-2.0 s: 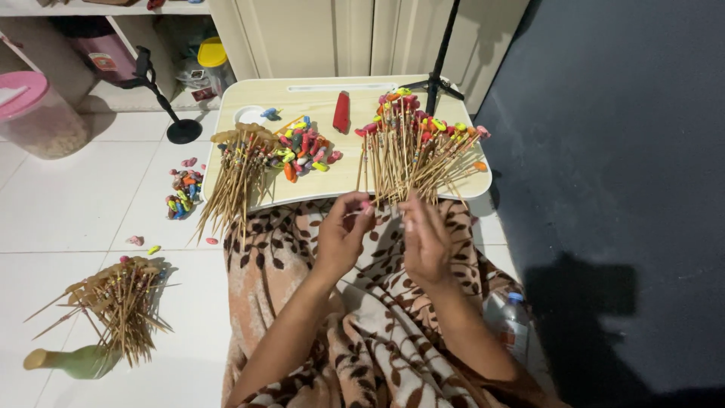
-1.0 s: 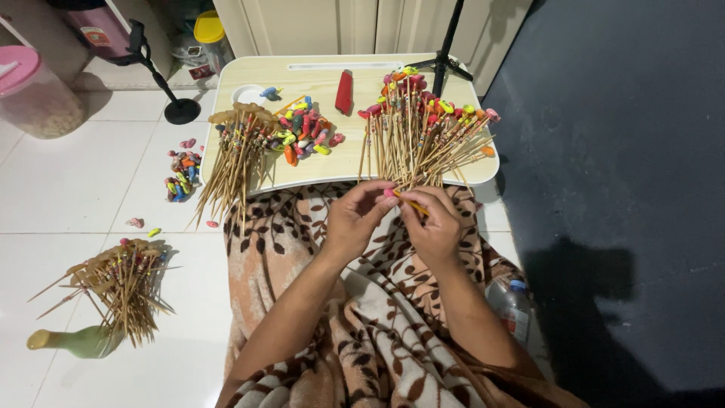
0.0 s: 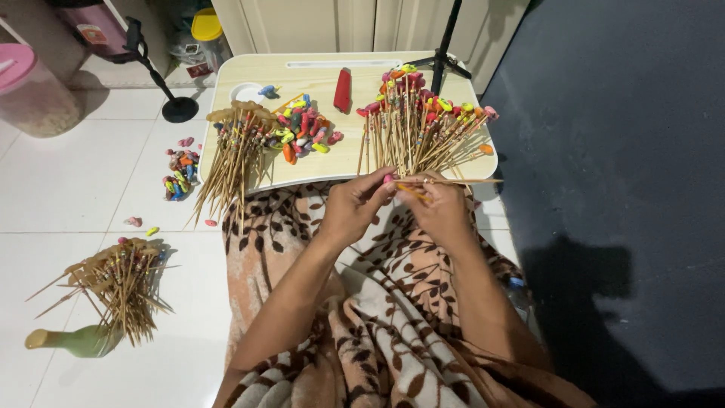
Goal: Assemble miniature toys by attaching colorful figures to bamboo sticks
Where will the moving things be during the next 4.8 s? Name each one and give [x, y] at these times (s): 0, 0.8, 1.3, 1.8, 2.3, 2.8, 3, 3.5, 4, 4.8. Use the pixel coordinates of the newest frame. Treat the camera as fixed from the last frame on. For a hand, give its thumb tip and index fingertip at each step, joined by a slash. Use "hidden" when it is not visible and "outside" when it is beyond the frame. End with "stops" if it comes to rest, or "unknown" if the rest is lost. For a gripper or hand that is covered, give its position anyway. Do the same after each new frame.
thin orange hand tool: [410, 193] [413, 191] [397, 187] [396, 190] [393, 175] [395, 179] hidden hidden hidden [411, 162]
small pink figure: [389, 179] [387, 182] [387, 182] [386, 182] [374, 171] [378, 173] [376, 175] [384, 179] [383, 191] [369, 163]
beaded bamboo stick: [453, 181] [452, 182] [444, 180] [436, 179] [428, 178] [436, 190] [437, 190] [430, 208] [391, 225] [378, 187]
left hand: [390, 188]/[391, 169] [385, 190]/[388, 173] [394, 190]/[398, 176] [383, 188]/[392, 173] [380, 175]/[382, 165] [383, 178]/[388, 167] [386, 183]/[381, 162] [390, 188]/[391, 167] [388, 196]/[394, 180] [375, 165]/[372, 154]
right hand: [401, 198]/[402, 190] [403, 190]/[402, 190] [406, 190]/[406, 192] [403, 188]/[393, 187] [378, 182]/[390, 176] [388, 181]/[387, 174] [390, 185]/[388, 173] [389, 185]/[389, 170] [395, 173]/[392, 178] [407, 165]/[395, 154]

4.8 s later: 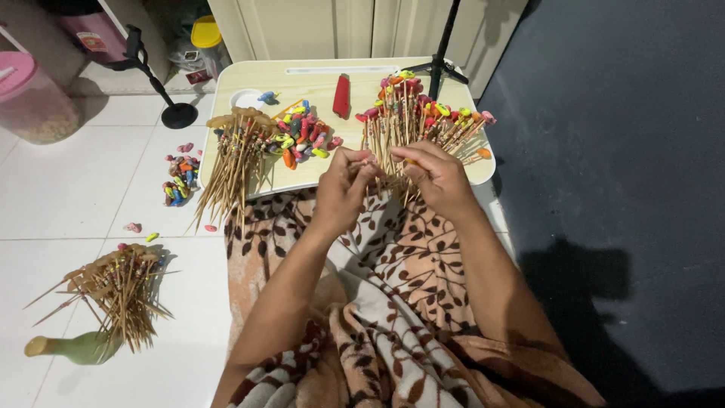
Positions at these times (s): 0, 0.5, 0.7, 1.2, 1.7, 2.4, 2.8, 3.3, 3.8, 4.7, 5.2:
thin orange hand tool: [410, 162] [398, 171] [394, 174] [390, 174] [397, 172] [416, 161] [429, 156] [436, 142] [455, 135] [444, 142] [417, 167]
small pink figure: [368, 163] [372, 168] [379, 167] [383, 162] [385, 158] hidden hidden hidden hidden hidden hidden
beaded bamboo stick: [377, 187] [383, 186] [394, 188] [421, 194] [412, 177] [384, 153] [365, 137] hidden hidden hidden hidden
small white ring: hidden hidden hidden hidden hidden hidden [406, 166] [418, 155] [428, 142] [416, 147] [400, 156]
left hand: [374, 165]/[371, 155] [382, 170]/[374, 161] [389, 171]/[379, 161] [392, 168]/[378, 159] [390, 159]/[385, 164] [389, 160]/[396, 134] [407, 175]/[407, 157] [396, 164]/[403, 133] [316, 132]/[312, 116] [263, 137]/[254, 128] [395, 170]/[390, 158]
right hand: [405, 165]/[394, 154] [394, 184]/[394, 152] [379, 183]/[382, 158] [391, 173]/[383, 152] [386, 169]/[394, 169] [399, 168]/[391, 148] [412, 167]/[408, 162] [421, 153]/[415, 151] [429, 142]/[430, 140] [421, 148]/[421, 145] [393, 169]/[394, 164]

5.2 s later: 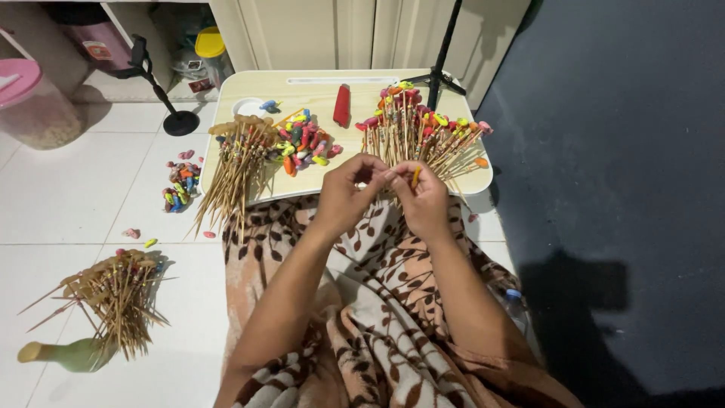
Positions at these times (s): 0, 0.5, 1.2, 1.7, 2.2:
thin orange hand tool: [416, 177] [406, 172] [438, 176] [430, 170] [427, 176]
small white ring: [399, 166] [384, 175] [398, 177] [394, 160] [393, 169]
left hand: [394, 179]/[389, 167] [386, 183]/[376, 165] [399, 177]/[398, 171] [386, 164]/[386, 156] [385, 175]/[386, 167]
right hand: [392, 179]/[393, 173] [388, 178]/[385, 173] [408, 176]/[400, 183] [404, 160]/[396, 164] [391, 181]/[394, 172]

